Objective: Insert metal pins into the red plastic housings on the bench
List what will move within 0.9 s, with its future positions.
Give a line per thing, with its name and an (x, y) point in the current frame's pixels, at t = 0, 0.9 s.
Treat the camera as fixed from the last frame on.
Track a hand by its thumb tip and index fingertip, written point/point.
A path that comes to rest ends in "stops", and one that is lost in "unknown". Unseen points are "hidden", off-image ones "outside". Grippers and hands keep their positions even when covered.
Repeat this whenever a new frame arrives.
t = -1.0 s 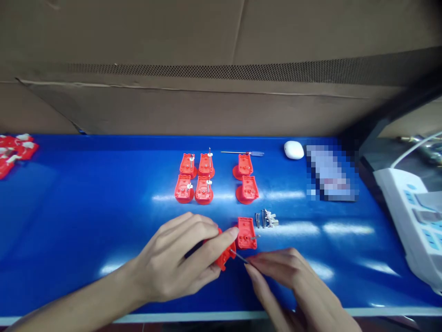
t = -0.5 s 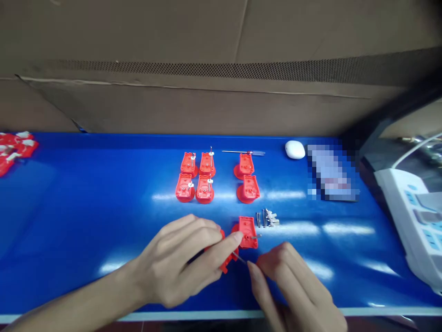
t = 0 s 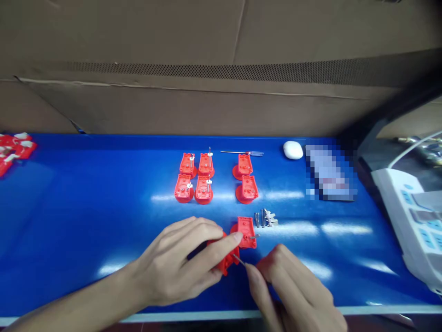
red plastic housing: (227, 255) (218, 233)
thin metal pin: (239, 259) (227, 238)
left hand: (219, 255)/(238, 239) (217, 240)/(227, 218)
right hand: (251, 264)/(251, 288) (285, 232)/(279, 221)

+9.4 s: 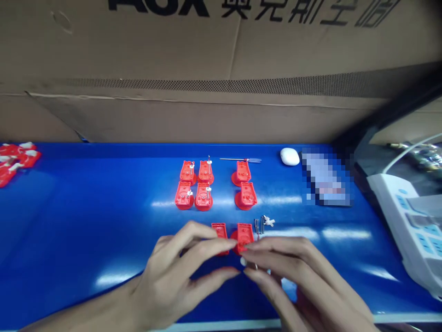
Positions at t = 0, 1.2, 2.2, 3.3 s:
small white plastic piece: (244, 262) (230, 246) (232, 241) (231, 242)
left hand: (231, 266)/(233, 243) (221, 245)/(228, 250) (221, 243)/(229, 244) (224, 257)/(229, 229)
right hand: (253, 271)/(243, 262) (240, 255)/(231, 245) (276, 247)/(276, 230) (264, 232)/(258, 221)

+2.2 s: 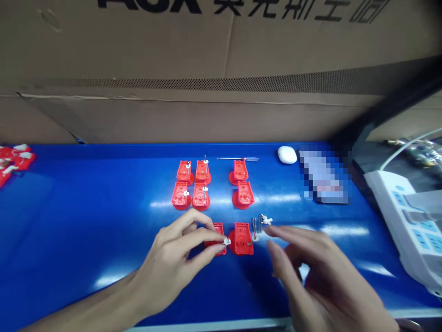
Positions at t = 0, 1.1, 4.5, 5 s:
left hand: (217, 244)/(225, 244) (221, 258)/(225, 229) (230, 275)/(236, 278) (227, 268)/(231, 266)
right hand: (272, 247)/(271, 229) (261, 231)/(255, 220) (275, 273)/(270, 267) (263, 263)/(258, 263)

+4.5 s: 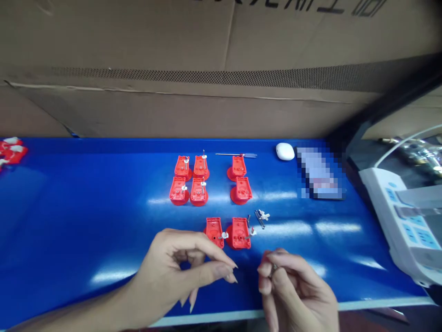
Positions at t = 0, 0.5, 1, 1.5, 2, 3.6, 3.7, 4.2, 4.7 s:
small metal spring: hidden hidden hidden hidden hidden hidden (222, 251) (218, 245) (214, 240)
left hand: (227, 267)/(233, 270) (224, 261)/(228, 259) (221, 255)/(226, 251) (221, 252)/(224, 250) (220, 252)/(218, 249) (205, 249)/(217, 235) (205, 256)/(220, 223) (207, 249)/(219, 221) (213, 253)/(213, 214)
right hand: (271, 266)/(266, 260) (259, 256)/(255, 256) (256, 247)/(247, 241) (251, 247)/(248, 239) (255, 254)/(249, 245) unknown

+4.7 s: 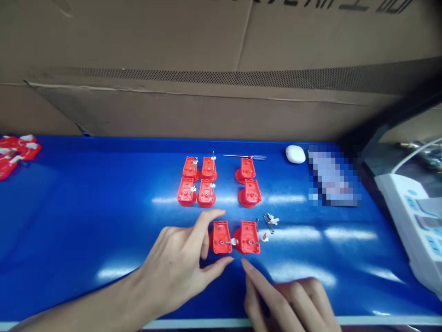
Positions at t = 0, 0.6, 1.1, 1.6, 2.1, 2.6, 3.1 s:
red plastic housing: (221, 237) (222, 236) (220, 235) (220, 218) (225, 204) (229, 191) (230, 190)
red plastic housing: (249, 237) (246, 234) (229, 199) (227, 173) (228, 168) stops
small white plastic piece: (234, 242) (234, 238) (231, 240) (233, 215) (236, 199) (238, 187) (240, 184)
small metal spring: (222, 243) (223, 241) (221, 242) (221, 223) hidden hidden hidden
left hand: (220, 255)/(222, 216) (220, 251)/(222, 256) (221, 248)/(215, 262) (205, 237)/(222, 234) (217, 223)/(227, 218) (222, 208)/(230, 206) (218, 209)/(232, 203)

